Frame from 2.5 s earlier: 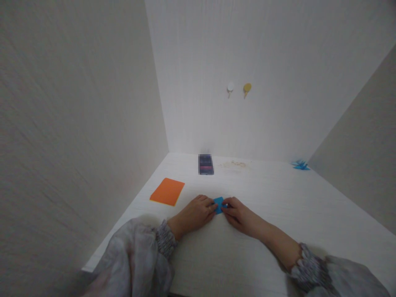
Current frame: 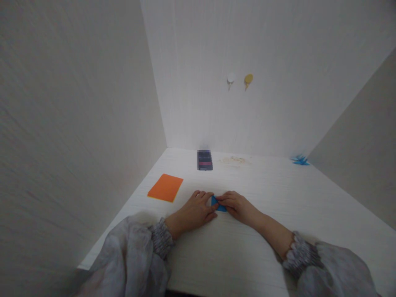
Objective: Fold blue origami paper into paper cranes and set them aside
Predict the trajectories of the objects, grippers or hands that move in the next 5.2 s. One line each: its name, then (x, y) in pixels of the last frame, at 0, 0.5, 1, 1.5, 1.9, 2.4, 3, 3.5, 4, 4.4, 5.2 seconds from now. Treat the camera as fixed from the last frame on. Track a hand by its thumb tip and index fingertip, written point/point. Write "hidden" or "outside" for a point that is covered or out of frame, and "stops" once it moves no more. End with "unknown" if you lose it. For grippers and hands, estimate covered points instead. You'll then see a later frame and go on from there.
right hand: (225, 206)/(217, 207) (225, 206)/(216, 206) (225, 207)/(216, 207) (225, 207)/(216, 207) (225, 207)/(217, 207) (225, 207)/(217, 207) (226, 206)/(215, 202) (227, 207)/(215, 203) (227, 207)/(215, 200) (228, 207)/(215, 200) (230, 207)/(218, 199)

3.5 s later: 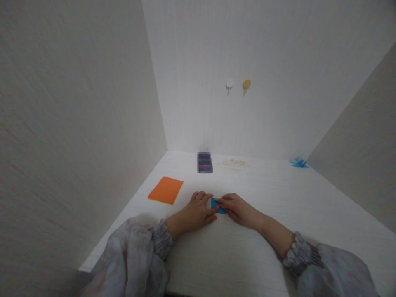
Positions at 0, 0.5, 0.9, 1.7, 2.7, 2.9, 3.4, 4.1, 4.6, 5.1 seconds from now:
right hand: (227, 210)/(215, 206) (227, 210)/(215, 202) (228, 210)/(215, 203) (230, 210)/(218, 201) (230, 209)/(220, 199) (227, 206)/(224, 204) (227, 205)/(224, 203) (226, 206)/(224, 204) (231, 206)/(221, 203) (231, 208)/(221, 208)

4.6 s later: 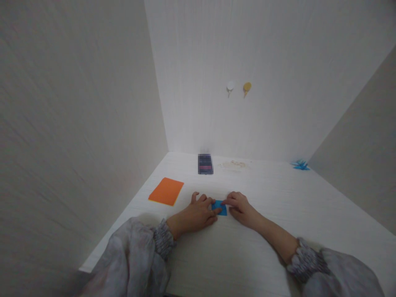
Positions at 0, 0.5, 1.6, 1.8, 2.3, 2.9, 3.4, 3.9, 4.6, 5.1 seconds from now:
left hand: (217, 219)/(223, 211) (218, 219)/(223, 211) (219, 222)/(224, 210) (220, 231)/(224, 210) (221, 232)/(224, 210) (222, 232)/(225, 204) (218, 228)/(224, 214) (219, 233)/(223, 214) (219, 237)/(224, 213) (220, 220)/(220, 206)
right hand: (232, 208)/(222, 205) (232, 210)/(222, 210) (234, 208)/(220, 206) (237, 211)/(221, 207) (236, 211)/(220, 207) (235, 210)/(221, 205) (236, 210)/(221, 205) (236, 211)/(221, 206) (231, 218)/(218, 213) (232, 219)/(218, 212)

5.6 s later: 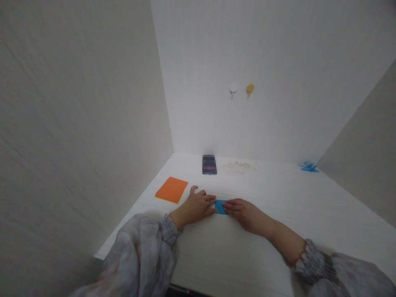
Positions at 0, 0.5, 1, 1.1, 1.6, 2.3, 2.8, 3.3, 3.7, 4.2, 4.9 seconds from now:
folded blue origami paper: (222, 207) (221, 208) (222, 209) (223, 209) (222, 210) (223, 209) (222, 204) (223, 209) (223, 214) stops
left hand: (216, 211)/(217, 202) (216, 211)/(216, 201) (217, 210)/(216, 203) (216, 209)/(216, 202) (216, 207)/(220, 203) (218, 214)/(222, 206) (219, 208)/(224, 202) (221, 206)/(226, 204) (217, 208)/(221, 208) stops
right hand: (235, 216)/(221, 211) (237, 217)/(220, 211) (238, 218)/(221, 212) (237, 220)/(222, 213) (224, 217)/(223, 214) (230, 217)/(223, 215) (229, 208)/(224, 207) (225, 205)/(224, 205) (227, 210)/(225, 211) (229, 212)/(223, 206) (229, 214)/(223, 214)

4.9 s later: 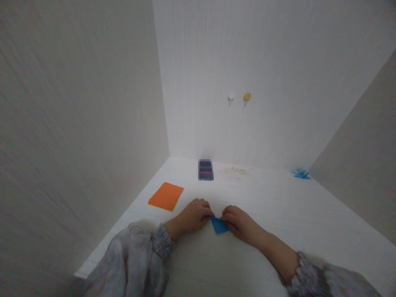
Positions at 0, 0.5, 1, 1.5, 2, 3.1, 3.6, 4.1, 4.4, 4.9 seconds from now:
right hand: (226, 223)/(219, 223) (225, 223)/(217, 224) (226, 224)/(217, 224) (226, 223)/(218, 225) (226, 224)/(217, 224) (227, 221)/(223, 224) (225, 225)/(218, 221) (226, 222)/(220, 220) (229, 222)/(218, 214) (225, 214)/(224, 217)

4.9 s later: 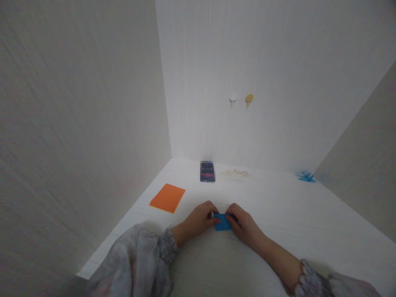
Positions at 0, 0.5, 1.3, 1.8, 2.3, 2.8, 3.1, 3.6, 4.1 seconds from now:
folded blue origami paper: (223, 222) (224, 220) (223, 222) (222, 224) (222, 227) (221, 227) (221, 227) (222, 229) (223, 230)
left hand: (219, 223)/(218, 216) (217, 225)/(219, 225) (217, 233)/(218, 232) (220, 224)/(225, 227) (219, 225)/(218, 215) (215, 219)/(219, 219) (214, 220)/(217, 220) (215, 221)/(218, 225) (215, 228)/(216, 227)
right hand: (228, 217)/(227, 219) (231, 220)/(222, 220) (234, 229)/(227, 230) (224, 218)/(223, 213) (226, 221)/(223, 215) (227, 221)/(223, 219) (227, 222)/(223, 220) (227, 221)/(224, 224) (232, 226)/(224, 228)

